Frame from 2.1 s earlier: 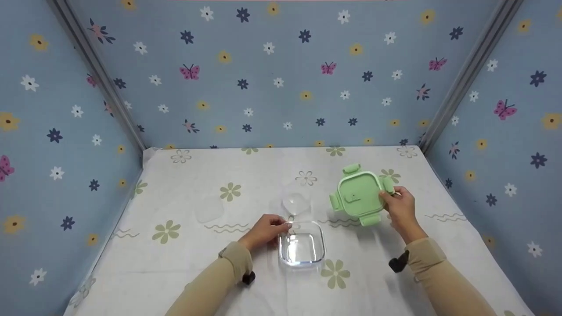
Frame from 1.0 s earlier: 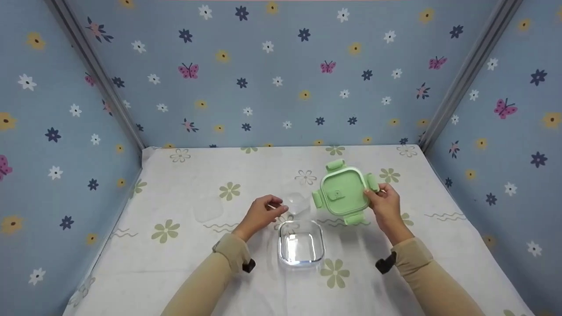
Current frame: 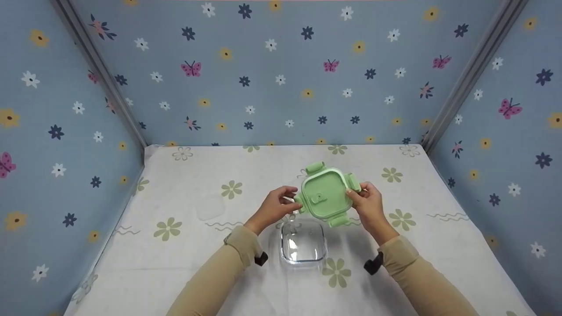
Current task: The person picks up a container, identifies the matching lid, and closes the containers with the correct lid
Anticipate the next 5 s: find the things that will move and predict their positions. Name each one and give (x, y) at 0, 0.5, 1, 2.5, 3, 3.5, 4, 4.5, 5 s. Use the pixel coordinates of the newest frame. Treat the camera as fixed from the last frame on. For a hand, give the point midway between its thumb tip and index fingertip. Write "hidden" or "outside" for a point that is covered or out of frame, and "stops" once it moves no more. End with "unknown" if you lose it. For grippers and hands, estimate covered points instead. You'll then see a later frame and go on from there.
green square container lid: (327, 195) (319, 194) (317, 195) (310, 208) (309, 218) (307, 224) (306, 227) stops
left hand: (294, 193) (294, 195) (291, 196) (279, 206) (276, 216) (273, 224) (274, 226) (276, 214) (276, 218)
right hand: (343, 186) (335, 186) (334, 187) (332, 208) (331, 216) (330, 223) (329, 229) stops

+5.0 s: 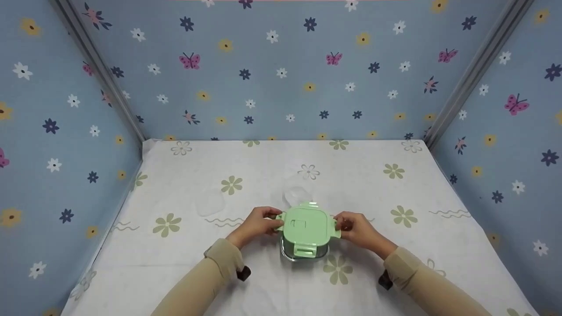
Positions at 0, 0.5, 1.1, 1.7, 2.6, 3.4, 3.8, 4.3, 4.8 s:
green square container lid: (307, 226) (309, 229) (308, 234) (306, 237) stops
left hand: (277, 215) (278, 217) (277, 225) (276, 229) (277, 227) (283, 217) (286, 213) stops
right hand: (329, 228) (327, 215) (319, 220) (317, 221) (317, 222) (314, 217) stops

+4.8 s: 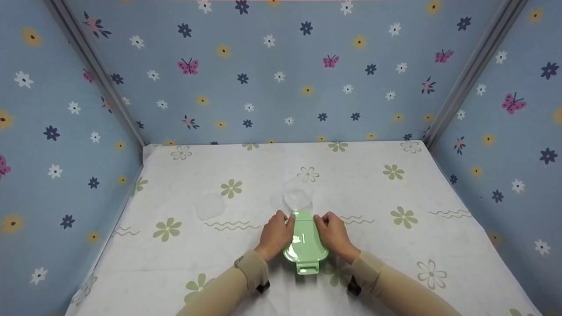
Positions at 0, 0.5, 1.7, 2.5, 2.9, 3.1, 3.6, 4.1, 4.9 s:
left hand: (285, 214) (285, 215) (296, 220) stops
right hand: (311, 216) (311, 216) (311, 216) (317, 221) (320, 227) (319, 230) stops

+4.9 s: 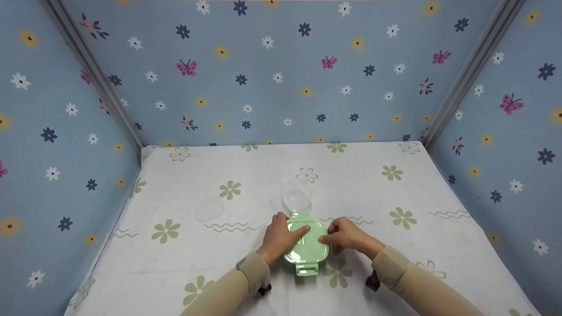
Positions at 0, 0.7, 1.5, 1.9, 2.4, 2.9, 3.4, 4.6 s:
right hand: (317, 235) (318, 234) (317, 234) (317, 234) (316, 234) (316, 235) (317, 235) (310, 216)

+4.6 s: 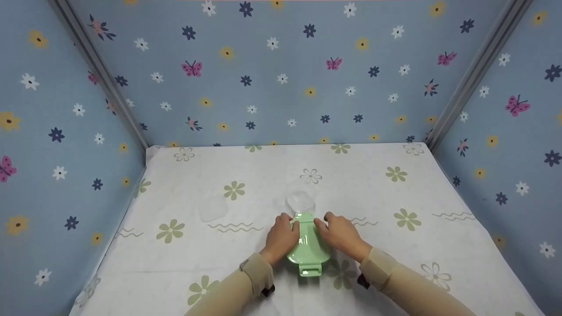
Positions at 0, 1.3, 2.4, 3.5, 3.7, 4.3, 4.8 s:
left hand: (289, 216) (288, 217) (286, 220) (278, 237) stops
right hand: (314, 217) (305, 221) stops

